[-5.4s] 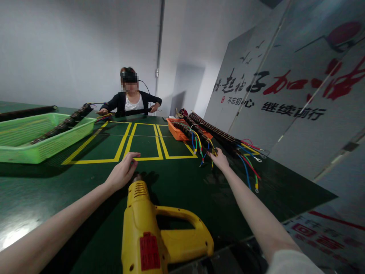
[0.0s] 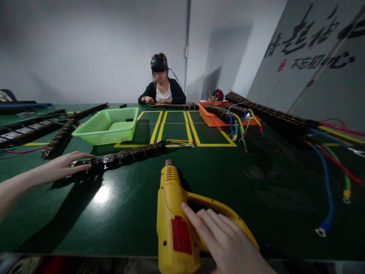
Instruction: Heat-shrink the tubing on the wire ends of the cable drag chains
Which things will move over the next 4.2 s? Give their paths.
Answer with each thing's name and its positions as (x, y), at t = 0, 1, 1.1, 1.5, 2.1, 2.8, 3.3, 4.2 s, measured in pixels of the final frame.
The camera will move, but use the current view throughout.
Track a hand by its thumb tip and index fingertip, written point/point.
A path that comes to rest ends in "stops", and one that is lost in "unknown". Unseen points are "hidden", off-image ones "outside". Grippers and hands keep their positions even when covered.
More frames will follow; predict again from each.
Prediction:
yellow heat gun: (179, 219) (186, 219) (186, 219) (181, 201) (173, 197) (200, 201) (211, 203) (176, 198)
black cable drag chain with wires: (117, 159) (106, 159) (107, 159) (110, 158) (108, 159) (107, 159) (106, 159) (104, 161)
left hand: (92, 164)/(96, 157) (155, 163)/(160, 157) (160, 161)/(166, 158) (170, 154)/(174, 149) (165, 155)/(168, 151) (165, 156)/(172, 151) stops
right hand: outside/(182, 205) (218, 224)/(218, 222) (218, 221)/(219, 224) (208, 202)/(210, 213) (190, 199)/(193, 207) (217, 198)/(221, 208) (230, 200)/(232, 210) (193, 200)/(199, 209)

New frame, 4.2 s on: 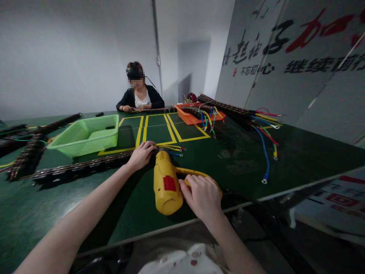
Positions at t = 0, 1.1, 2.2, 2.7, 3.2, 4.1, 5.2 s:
yellow heat gun: (168, 183) (194, 180) (196, 182) (195, 181) (194, 180) (169, 181) (169, 182)
right hand: (181, 180)/(187, 187) (207, 173)/(210, 181) (209, 174)/(210, 181) (207, 176)/(206, 178) (198, 212)/(197, 165) (162, 221)/(170, 166) (161, 218)/(174, 166)

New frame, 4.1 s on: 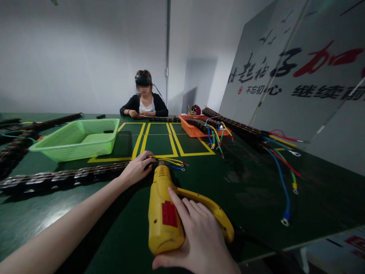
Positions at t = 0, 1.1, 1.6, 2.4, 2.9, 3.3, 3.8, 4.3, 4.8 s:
yellow heat gun: (167, 210) (165, 212) (175, 208) (186, 208) (163, 205) (162, 205) (161, 205) (176, 206) (198, 205)
left hand: (152, 165)/(156, 162) (153, 167)/(159, 163) (152, 166)/(155, 162) (152, 164)/(154, 162) (151, 163)/(153, 161) (167, 157)/(166, 156) (173, 151)/(168, 155) (171, 145)/(164, 151) (172, 146)/(165, 151)
right hand: outside/(169, 189) (150, 269)/(173, 189) (162, 262)/(179, 188) (209, 224)/(208, 209) (179, 225)/(188, 206) (179, 225)/(188, 206) (176, 227)/(188, 206) (196, 223)/(199, 204) (219, 213)/(223, 209)

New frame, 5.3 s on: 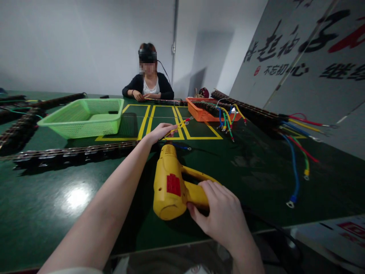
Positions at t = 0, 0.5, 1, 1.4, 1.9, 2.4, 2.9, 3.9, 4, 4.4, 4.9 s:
yellow heat gun: (171, 183) (183, 186) (209, 186) (188, 188) (168, 188) (199, 184) (198, 184) (164, 184) (170, 184) (190, 179) (186, 179)
left hand: (179, 126)/(176, 132) (180, 128)/(177, 134) (179, 131)/(174, 137) (179, 130)/(174, 137) (180, 132)/(174, 138) (180, 134)/(176, 138) (168, 134)/(169, 138) (171, 135)/(170, 140) (171, 135)/(169, 140) (172, 140)/(171, 141) (172, 139)/(171, 141)
right hand: (193, 200)/(198, 190) (206, 189)/(209, 194) (236, 187)/(233, 194) (214, 187)/(213, 197) (196, 188)/(198, 198) (225, 185)/(224, 194) (201, 223)/(206, 181) (162, 226)/(181, 184) (167, 225)/(185, 185) (187, 217)/(205, 181) (181, 216)/(202, 183)

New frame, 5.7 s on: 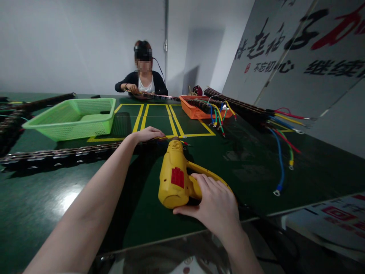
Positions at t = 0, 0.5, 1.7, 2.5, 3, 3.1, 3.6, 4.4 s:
yellow heat gun: (176, 175) (175, 175) (177, 172) (159, 177) (159, 177) (165, 175) (175, 174) (161, 177)
left hand: (164, 136)/(164, 138) (166, 136)/(165, 139) (166, 132)/(164, 137) (167, 137)/(169, 136) (157, 134)/(158, 139) (157, 134)/(157, 139) (159, 135)/(158, 138) (162, 139)/(159, 139)
right hand: (172, 211)/(192, 178) (170, 209)/(193, 177) (180, 205)/(193, 173) (157, 213)/(177, 177) (158, 213)/(176, 177) (165, 209)/(182, 175) (176, 208)/(192, 176) (161, 209)/(178, 177)

